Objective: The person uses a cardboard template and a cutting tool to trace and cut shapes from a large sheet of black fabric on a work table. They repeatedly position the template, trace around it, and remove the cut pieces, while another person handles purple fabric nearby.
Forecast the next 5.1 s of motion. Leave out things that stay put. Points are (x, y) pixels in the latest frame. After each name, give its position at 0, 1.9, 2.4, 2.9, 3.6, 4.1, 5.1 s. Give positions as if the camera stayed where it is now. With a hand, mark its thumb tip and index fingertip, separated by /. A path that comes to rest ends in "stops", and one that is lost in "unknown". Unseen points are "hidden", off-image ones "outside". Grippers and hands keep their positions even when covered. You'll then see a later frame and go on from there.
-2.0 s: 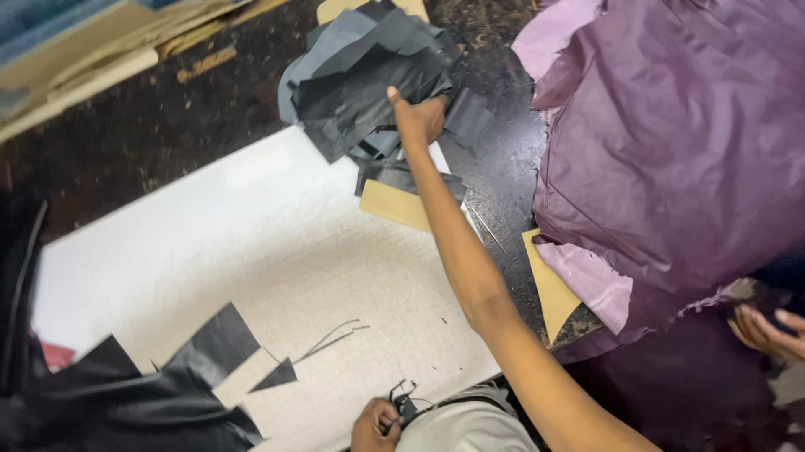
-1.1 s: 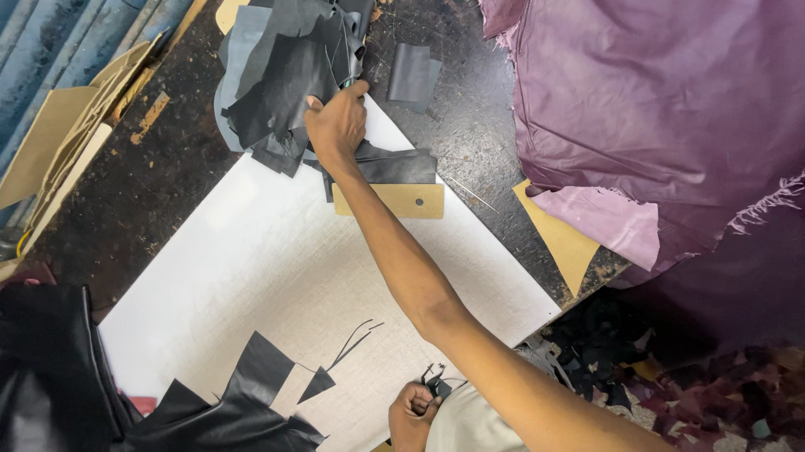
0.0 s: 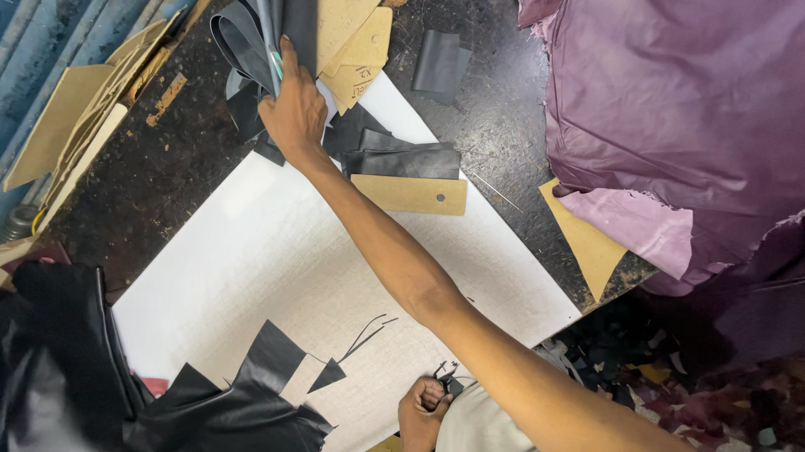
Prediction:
large black leather sheet: (101, 402) (101, 402) (101, 402) (101, 402) (101, 402) (101, 402) outside
teal cutting knife: (277, 65) hidden outside (488, 77) (599, 223) (358, 197) (395, 338)
wide rounded cardboard template: hidden hidden outside outside (482, 176) (214, 231) (200, 280)
stack of grey and black leather pieces: (262, 40) (256, 81) (276, 86) (275, 72) (320, 92) stops
left hand: (451, 398)/(442, 394) (293, 94)/(275, 104) (299, 86)/(284, 84) (301, 76)/(286, 73) (356, 280)/(324, 259) (399, 370)/(393, 353) (339, 436)/(326, 432)

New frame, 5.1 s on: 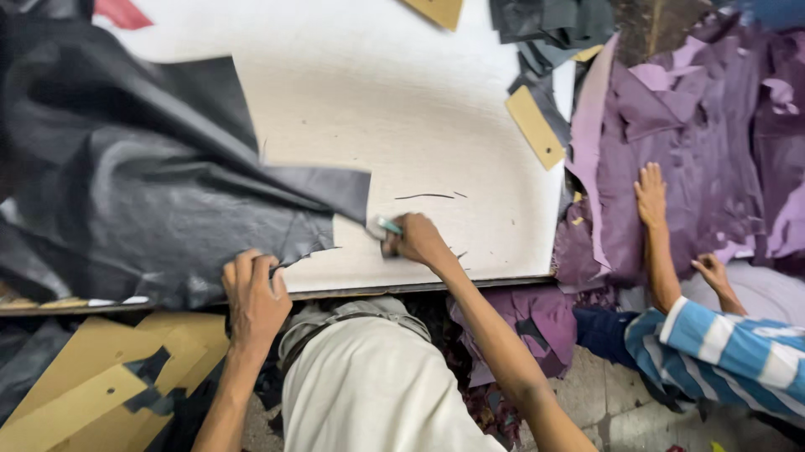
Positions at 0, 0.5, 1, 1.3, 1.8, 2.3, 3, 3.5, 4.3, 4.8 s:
large black leather sheet: (132, 176) (152, 221) (163, 220) (173, 215) (302, 192) (345, 203) (357, 199) (370, 157) (350, 162) (350, 162)
teal cutting knife: (389, 226) (363, 210) (346, 264) (304, 268) (493, 261) (489, 237) (484, 237) (503, 196) (499, 162) (495, 137)
wide rounded cardboard template: (435, 10) (435, 10) hidden hidden hidden hidden hidden hidden hidden (470, 91)
left hand: (281, 273)/(275, 260) (262, 346)/(270, 337) (203, 187)/(193, 168) (231, 145)/(213, 138) (368, 161)/(368, 139) (330, 208)/(322, 172) (312, 132)/(306, 135) (371, 101)/(359, 63) (349, 209)/(324, 178) (398, 256)/(400, 222)
right hand: (391, 246)/(394, 240) (337, 239)/(366, 206) (318, 289)/(337, 256) (316, 275)/(319, 247) (484, 225)/(473, 233) (469, 235)/(476, 241) (466, 236)/(468, 239) (489, 192)/(492, 196) unknown

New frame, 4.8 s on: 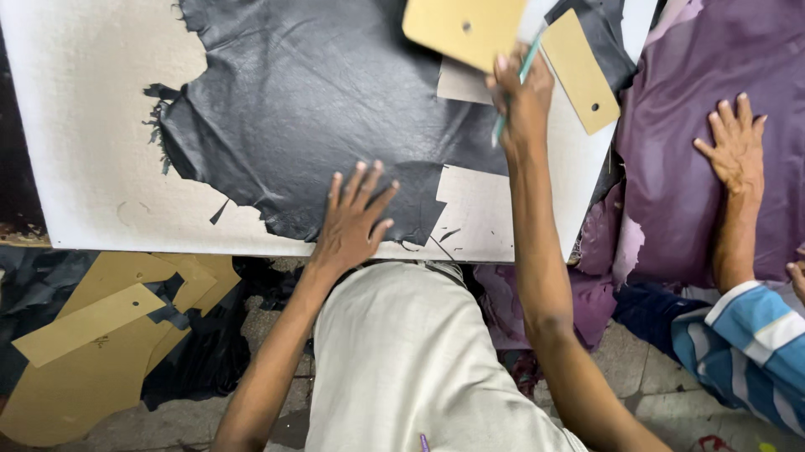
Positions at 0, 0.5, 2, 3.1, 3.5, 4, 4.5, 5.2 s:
large black leather sheet: (321, 100) (321, 100) (298, 71) (308, 73) (317, 122) stops
teal cutting knife: (518, 82) (521, 311) (560, 297) (568, 347) (575, 333) (537, 276) (437, 234) (443, 254)
wide rounded cardboard template: (465, 18) (510, 237) (532, 239) (556, 282) (563, 263) (513, 187) (370, 193) (369, 197)
left hand: (384, 219)/(389, 182) (375, 246)/(379, 235) (402, 169)/(403, 164) (395, 157)/(391, 116) (367, 290)/(367, 265) (436, 260)/(445, 216) (309, 233)/(303, 196) (306, 238)/(308, 209)
right hand: (499, 63)/(508, 54) (512, 291)/(512, 290) (568, 272)/(564, 271) (579, 321)/(577, 317) (595, 309)/(588, 300) (530, 247)/(542, 240) (417, 230)/(428, 223) (421, 244)/(429, 229)

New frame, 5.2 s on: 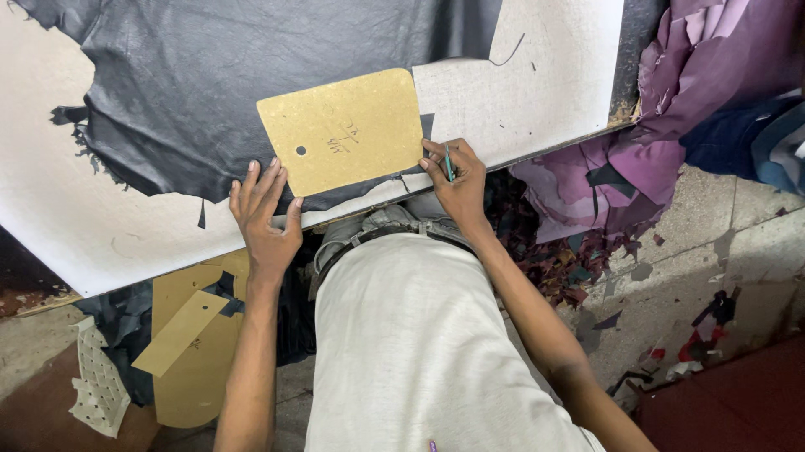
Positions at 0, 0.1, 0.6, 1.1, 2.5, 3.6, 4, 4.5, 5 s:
teal cutting knife: (449, 164) (449, 162) (451, 158) (323, 106) (413, 87) (466, 215) (291, 143) (298, 161) hidden
left hand: (298, 201)/(286, 170) (298, 200)/(286, 170) (299, 201)/(286, 171) (377, 168)/(343, 122) (396, 174)/(348, 111) (365, 119)/(334, 85) (343, 118)/(337, 92) (346, 123)/(348, 98) (348, 117)/(352, 79)
right hand: (422, 162)/(424, 141) (422, 163)/(423, 141) (423, 162)/(425, 142) (352, 118)/(317, 88) (420, 105)/(417, 80) (473, 211)/(464, 203) (296, 156)/(291, 135) (302, 174)/(299, 153) (344, 208)/(314, 184)

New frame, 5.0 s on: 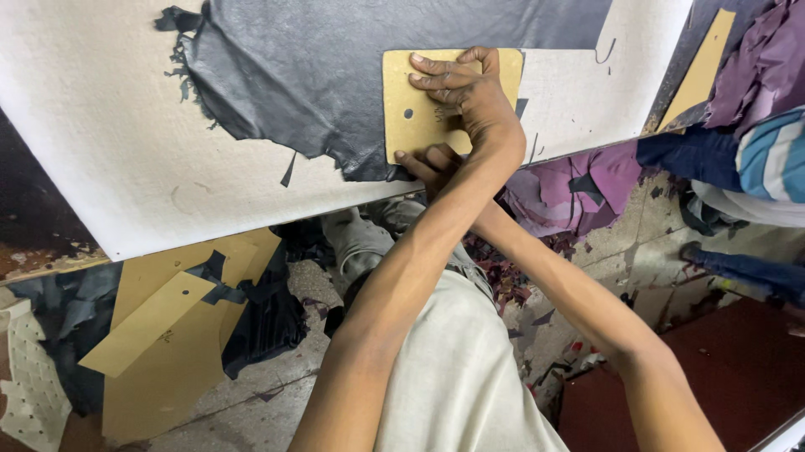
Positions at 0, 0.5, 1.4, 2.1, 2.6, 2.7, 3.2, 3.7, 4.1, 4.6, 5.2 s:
teal cutting knife: hidden hidden (578, 107) (502, 71) (523, 63) (521, 73) outside outside (548, 116) (780, 43) outside
wide rounded cardboard template: (450, 105) (450, 105) (450, 105) (347, 187) (232, 133) (231, 133) (238, 149) (381, 109) (494, 98) outside outside
rounded rectangular black leather piece: hidden hidden hidden (436, 109) (438, 99) (441, 101) outside hidden hidden hidden hidden
thin ragged black leather offcut: hidden (433, 168) (433, 168) (433, 168) (433, 168) (433, 168) (433, 168) (433, 168) (422, 169) (409, 171) hidden
left hand: (432, 89)/(454, 51) (426, 73)/(444, 37) (407, 74)/(413, 31) (304, 211)/(296, 195) (228, 175)/(214, 161) (232, 177)/(220, 164) (234, 188)/(228, 177) (364, 153)/(346, 143) (446, 128)/(438, 127) (461, 177)/(454, 159) (417, 189)/(399, 177)
right hand: (421, 182)/(399, 152) (492, 172)/(476, 151) (534, 137)/(512, 120) (486, 87)/(503, 74) (495, 75)/(508, 75) (502, 80)/(514, 80) outside outside (532, 107)/(517, 109) (768, 20)/(751, 30) outside

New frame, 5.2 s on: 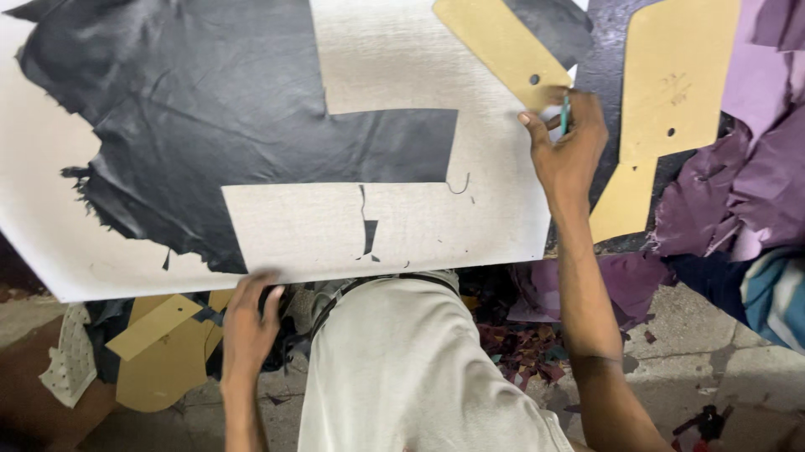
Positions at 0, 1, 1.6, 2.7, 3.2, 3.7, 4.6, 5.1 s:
teal cutting knife: (565, 116) (560, 108) (474, 162) (474, 173) (402, 135) (428, 163) (467, 205) (327, 148)
narrow rectangular cardboard template: (503, 48) (532, 52) (387, 155) (389, 142) stops
left hand: (280, 287)/(274, 273) (413, 301)/(427, 280) (336, 179)/(331, 155) (332, 165)/(334, 148) (412, 206)/(397, 157) (413, 207)/(399, 155) (387, 186)/(407, 139) (344, 130)/(416, 135)
right hand: (523, 119)/(551, 95) (532, 91)/(550, 85) (439, 155)/(453, 142) (453, 164)/(458, 160) (374, 141)/(347, 111) (482, 156)/(464, 121) (455, 216)/(460, 198) (326, 164)/(331, 145)

